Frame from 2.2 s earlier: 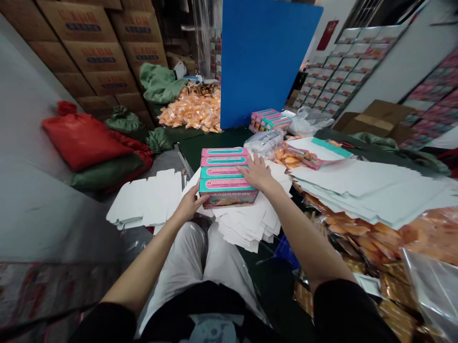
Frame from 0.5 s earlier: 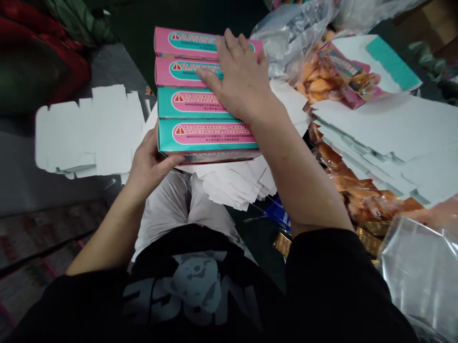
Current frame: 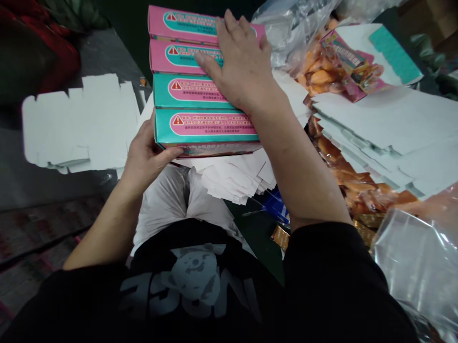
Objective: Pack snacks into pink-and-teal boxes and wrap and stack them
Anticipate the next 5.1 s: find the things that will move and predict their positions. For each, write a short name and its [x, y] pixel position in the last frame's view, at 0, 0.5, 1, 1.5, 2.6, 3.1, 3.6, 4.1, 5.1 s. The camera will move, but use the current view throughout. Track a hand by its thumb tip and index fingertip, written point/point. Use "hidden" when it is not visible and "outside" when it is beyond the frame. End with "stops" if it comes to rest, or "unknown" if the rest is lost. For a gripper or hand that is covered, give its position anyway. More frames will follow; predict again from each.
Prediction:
bundle of four pink-and-teal snack boxes: [205, 84] [207, 85] [207, 85] [209, 94] [212, 105] stops
right hand: [196, 51]/[207, 18] [199, 52]/[216, 15] [197, 51]/[216, 16] [189, 47]/[206, 19] unknown

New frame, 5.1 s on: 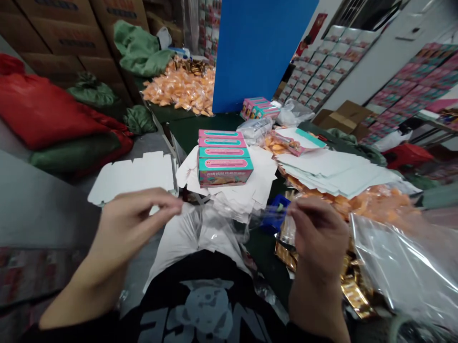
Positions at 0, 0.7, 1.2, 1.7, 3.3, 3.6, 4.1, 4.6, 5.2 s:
bundle of four pink-and-teal snack boxes: [224, 157] [224, 157] [224, 156] [224, 154] [238, 154] stops
clear plastic bag: [229, 233] [221, 213] [215, 203] [226, 215] [235, 211] [232, 207] [239, 152] [238, 145] [238, 145]
left hand: [181, 200]/[182, 205] [190, 183]/[188, 190] [191, 177]/[190, 182] [204, 189]/[202, 192] [211, 174]/[208, 180] [210, 170]/[209, 174] [217, 117]/[213, 119] [220, 118]/[217, 118] [216, 120]/[215, 119]
right hand: [287, 201]/[290, 200] [262, 147]/[261, 142] [236, 136]/[231, 143] [236, 133]/[230, 141] [290, 151]/[280, 138] [261, 212]/[255, 195] [271, 125]/[272, 130] [263, 123]/[264, 127] [260, 125]/[259, 129]

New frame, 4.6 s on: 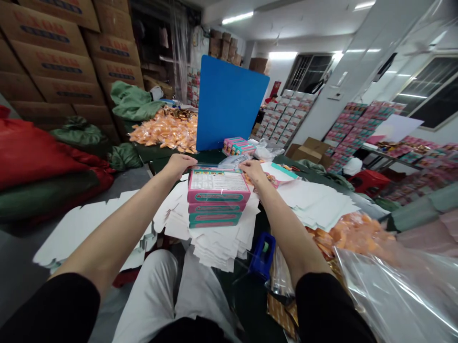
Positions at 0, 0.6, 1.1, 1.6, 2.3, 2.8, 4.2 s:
left hand: [200, 162]/[196, 162] [196, 164]/[195, 163] [195, 166]/[194, 164] [197, 166]/[198, 160] [197, 160]/[196, 163] [177, 168]/[182, 169] [201, 225]/[199, 211]
right hand: [239, 165]/[240, 168] [237, 167]/[237, 169] [237, 166]/[237, 169] [237, 167]/[237, 161] [235, 162]/[238, 170] [250, 165]/[247, 167] [234, 223]/[235, 216]

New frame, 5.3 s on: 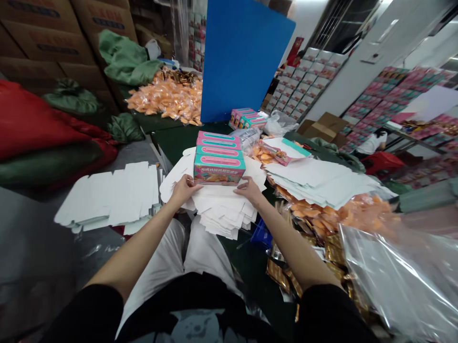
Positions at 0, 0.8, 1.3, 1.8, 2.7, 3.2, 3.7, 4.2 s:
clear plastic bag: [219, 161] [218, 160] [223, 161] [220, 163] [226, 162] [228, 159] [230, 160] [223, 162]
left hand: [201, 185]/[193, 181] [198, 183]/[197, 180] [198, 175]/[195, 173] [206, 158]/[204, 142] [254, 146]/[259, 145] [259, 147]/[264, 148] [263, 150]/[258, 148] [260, 145]/[260, 148]
right hand: [234, 189]/[241, 178] [234, 185]/[236, 183] [242, 177]/[246, 180] [249, 154]/[253, 147] [261, 143]/[261, 148] [263, 143]/[262, 150] [263, 151]/[260, 157] [269, 188]/[255, 199]

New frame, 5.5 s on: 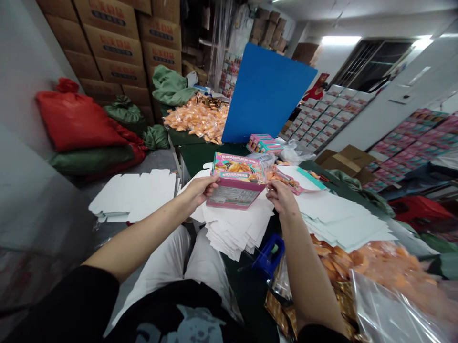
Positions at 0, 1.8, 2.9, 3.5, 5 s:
bundle of four pink-and-teal snack boxes: [237, 181] [237, 181] [238, 182] [238, 180] [227, 210]
clear plastic bag: [237, 181] [237, 181] [238, 182] [238, 180] [227, 210]

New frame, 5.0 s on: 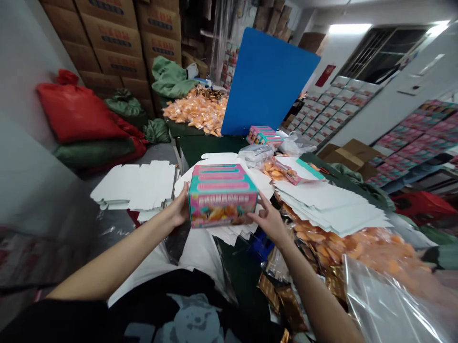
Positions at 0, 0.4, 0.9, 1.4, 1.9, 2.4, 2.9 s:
bundle of four pink-and-teal snack boxes: [222, 194] [213, 204] [124, 211] outside outside outside outside
clear plastic bag: [222, 194] [213, 204] [124, 211] outside outside outside outside
left hand: [188, 181]/[207, 189] [177, 198]/[197, 201] [77, 236]/[104, 217] outside outside outside outside
right hand: [247, 213]/[251, 193] [236, 230]/[237, 213] [177, 212]/[152, 212] [71, 301]/[22, 285] [71, 310]/[63, 289] [62, 298]/[73, 300] outside

